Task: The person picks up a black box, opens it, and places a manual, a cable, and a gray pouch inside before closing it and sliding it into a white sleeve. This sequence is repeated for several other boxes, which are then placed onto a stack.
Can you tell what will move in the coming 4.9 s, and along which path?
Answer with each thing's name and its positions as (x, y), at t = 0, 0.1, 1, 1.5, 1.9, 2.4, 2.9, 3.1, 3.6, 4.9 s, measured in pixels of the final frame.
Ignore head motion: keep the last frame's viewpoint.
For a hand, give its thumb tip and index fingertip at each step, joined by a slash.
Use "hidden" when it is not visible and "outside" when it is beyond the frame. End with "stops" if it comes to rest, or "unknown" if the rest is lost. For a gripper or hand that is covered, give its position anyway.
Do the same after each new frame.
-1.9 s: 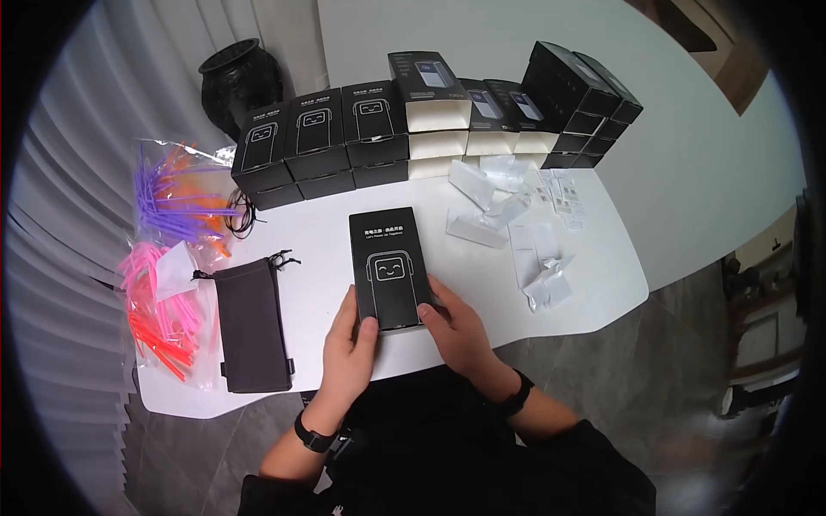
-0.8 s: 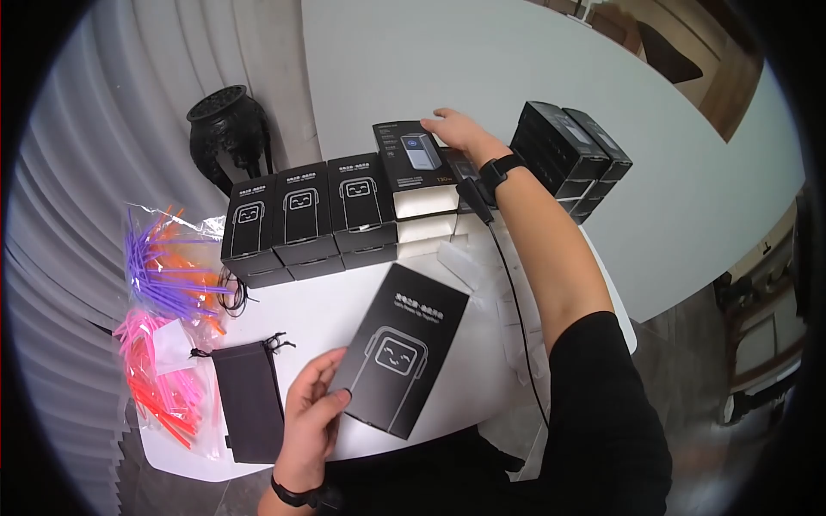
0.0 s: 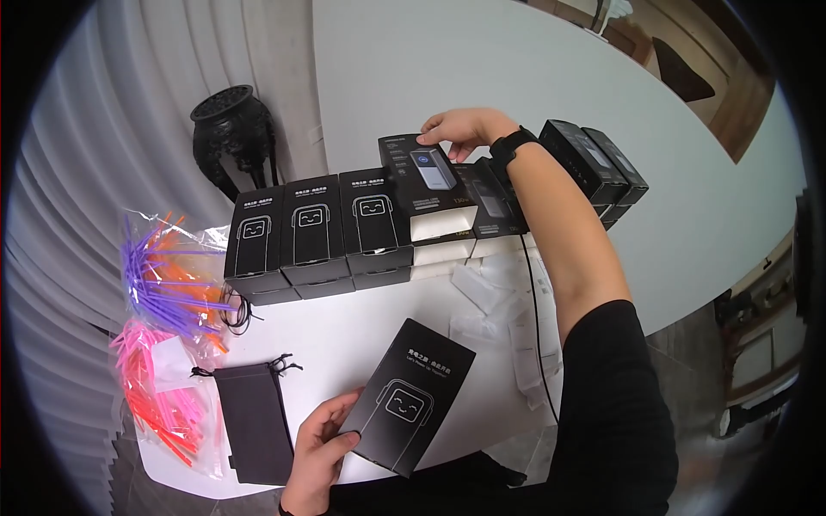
black box with robot face: (407, 397) (409, 399) (350, 406) (351, 444) (351, 454) hidden hidden hidden hidden hidden
black printed sleeve with white interior: (427, 181) (428, 185) (452, 286) (444, 330) (437, 346) (374, 420) (396, 431) (435, 429) (652, 305) (605, 272)
left hand: (357, 442)/(357, 397) (356, 444)/(355, 399) (308, 467)/(294, 413) (296, 485)/(299, 437) (291, 478)/(298, 436) (264, 459)/(295, 413) (346, 458)/(346, 426) (417, 486)/(398, 423) (586, 411)/(594, 362) (504, 419)/(508, 401)
right hand: (422, 143)/(427, 134) (421, 144)/(430, 145) (519, 242)/(514, 260) (509, 285)/(505, 298) (505, 299)/(499, 311) (441, 407)/(428, 354) (457, 414)/(460, 355) (477, 418)/(492, 352) (675, 319)/(659, 302) (631, 275)/(626, 282)

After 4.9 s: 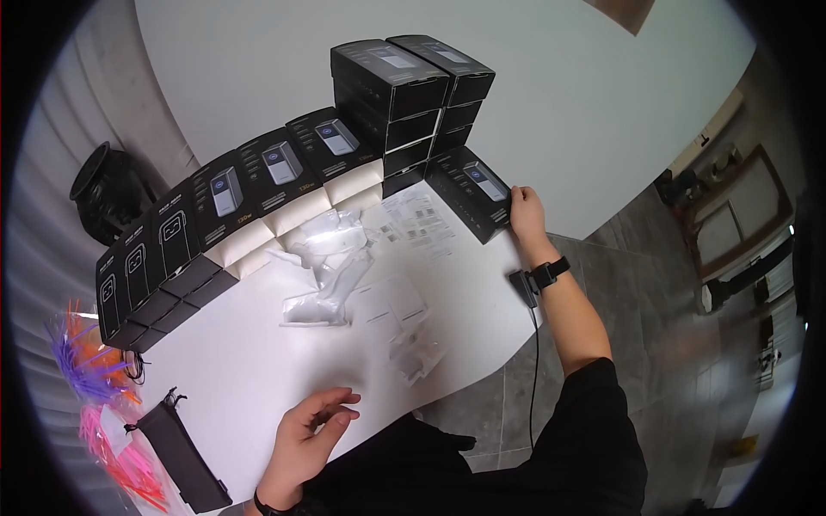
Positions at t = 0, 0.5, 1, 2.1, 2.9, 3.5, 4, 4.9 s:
black box with robot face: (111, 297) (111, 297) (111, 297) (110, 317) (243, 409) (227, 435) (237, 411) (254, 412)
left hand: (346, 415)/(348, 392) (189, 391)/(207, 367) (117, 421)/(114, 398) (101, 357)/(95, 343) (263, 467)/(232, 439) (177, 426)/(148, 385) (268, 447)/(241, 420) (233, 448)/(233, 438)
right hand: (515, 185)/(514, 194) (505, 226)/(484, 211) (189, 426)/(165, 397) (141, 366)/(139, 332) (302, 472)/(288, 431) (225, 435)/(202, 368) (251, 438)/(250, 417) (288, 445)/(291, 409)

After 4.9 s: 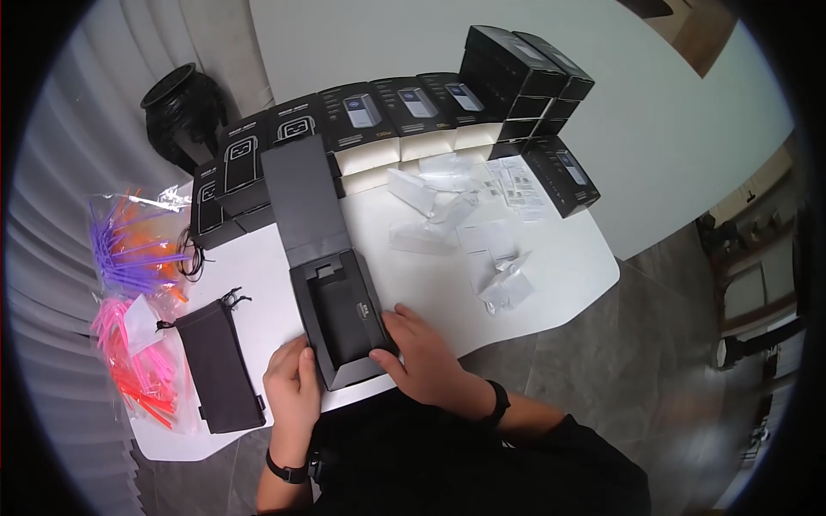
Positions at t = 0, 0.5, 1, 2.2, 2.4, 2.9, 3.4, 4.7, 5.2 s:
black box with robot face: (343, 316) (332, 307) (332, 307) (332, 307) (332, 307) (334, 330) (317, 322) (332, 301) (332, 301)
white paper manual: (519, 186) (519, 186) (510, 181) (374, 327) (358, 337) (333, 300) (335, 320) hidden (348, 353)
gray drawstring pouch: (221, 365) (221, 365) (221, 365) (221, 365) (221, 365) (221, 365) (221, 365) (224, 367) (194, 356)
left hand: (308, 351)/(308, 342) (443, 289)/(448, 269) (523, 300)/(530, 302) (355, 341)/(357, 330) (340, 349)/(339, 341) (334, 363)/(326, 349) (341, 370)/(333, 355) (186, 322)/(189, 318) (166, 367)/(166, 349)
right hand: (376, 352)/(387, 317) (538, 166)/(539, 169) (516, 186)/(532, 171) (366, 333)/(355, 308) (356, 318)/(346, 286) (336, 285)/(333, 275) (336, 302)/(318, 283) (238, 353)/(224, 337) (252, 336)/(220, 325)

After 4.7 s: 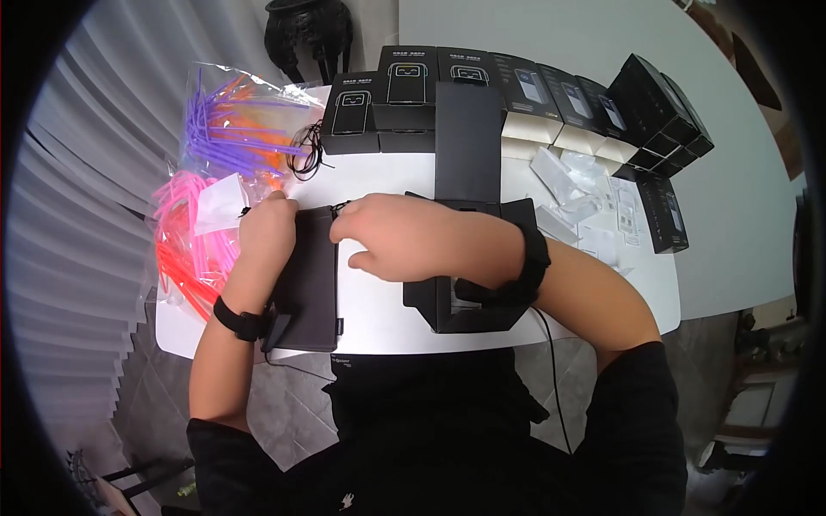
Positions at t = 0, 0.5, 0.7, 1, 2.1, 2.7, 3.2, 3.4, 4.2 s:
gray drawstring pouch: (305, 277) (321, 249) (400, 248) (479, 274) (476, 272) (473, 269) (458, 272) (454, 276) (451, 300)
white plastic-wrapped packet: (577, 210) (577, 210) (577, 210) (577, 210) (580, 210) (584, 218) (551, 267) (529, 274) (481, 272)
left hand: (284, 217)/(288, 214) (289, 249)/(306, 226) (400, 259)/(424, 236) (486, 276)/(504, 266) (464, 283)/(484, 271) (458, 281)/(478, 269) (465, 266)/(484, 249) (460, 271)/(476, 255) (455, 307)/(485, 287)
right hand: (361, 264)/(345, 243) (445, 243)/(418, 217) (488, 299)/(472, 279) (534, 307)/(531, 302) (597, 211)/(583, 195) (598, 219)/(599, 206) (576, 283)/(572, 265) (551, 295)/(550, 276) (498, 318)/(494, 289)

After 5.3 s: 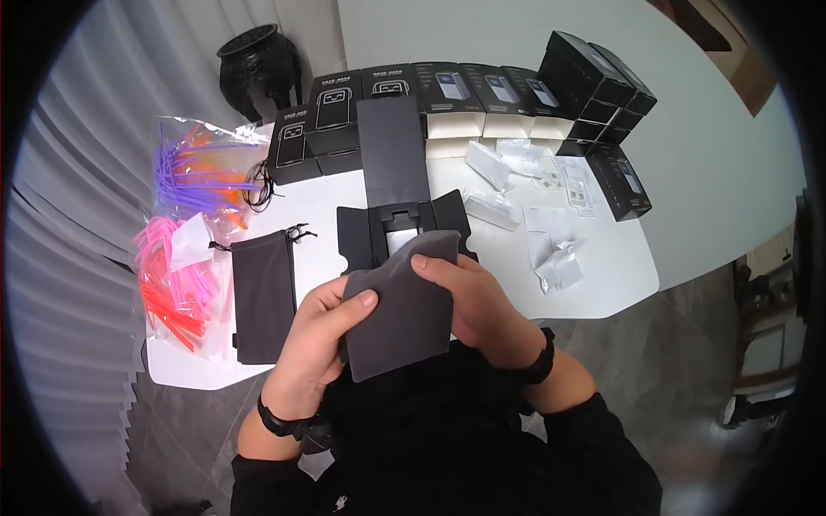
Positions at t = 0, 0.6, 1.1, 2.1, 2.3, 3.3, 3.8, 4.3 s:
black box with robot face: (403, 230) (403, 230) (403, 230) (403, 230) (403, 230) (403, 230) (403, 230) (387, 256)
gray drawstring pouch: (401, 307) (399, 264) (395, 312) (393, 283) (406, 297) (416, 261) (406, 265) (400, 261)
left hand: (368, 288)/(387, 285) (337, 296)/(341, 293) (351, 283)/(339, 291) (397, 319)/(398, 300) (392, 325)/(401, 306) (416, 320)/(420, 286) (402, 332)/(408, 307) (415, 340)/(409, 300)
right hand: (418, 256)/(395, 261) (426, 296)/(409, 274) (439, 300)/(420, 284) (423, 304)/(423, 271) (436, 295)/(426, 284) (420, 238)/(411, 220) (409, 245)/(399, 230) (421, 270)/(425, 263)

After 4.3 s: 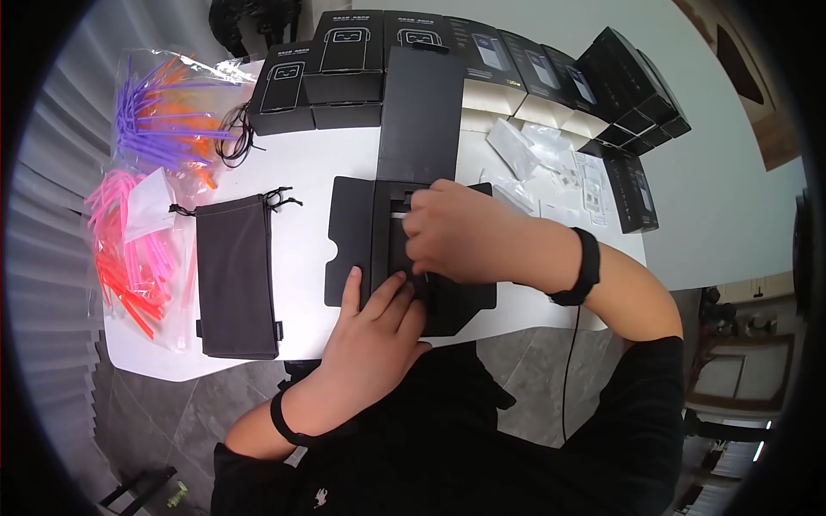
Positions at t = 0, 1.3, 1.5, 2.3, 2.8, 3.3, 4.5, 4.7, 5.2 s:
black box with robot face: (403, 254) (415, 258) (417, 260) (416, 257) (418, 254) (416, 255) (412, 258) (411, 262) (421, 265)
gray drawstring pouch: (407, 252) (426, 241) (426, 241) (426, 241) (426, 241) (426, 241) hidden hidden hidden
left hand: (418, 349)/(417, 304) (294, 289)/(304, 252) (350, 317)/(360, 259) (425, 344)/(431, 290) (431, 344)/(431, 302) (434, 343)/(433, 301) (414, 347)/(425, 299) (412, 351)/(424, 302) (407, 339)/(374, 293)
right hand: (434, 268)/(439, 261) (519, 282)/(517, 244) (487, 300)/(480, 259) (462, 311)/(480, 258) (471, 311)/(489, 260) (464, 312)/(482, 262) (458, 157)/(468, 126) (443, 132)/(451, 107) (474, 301)/(460, 277)

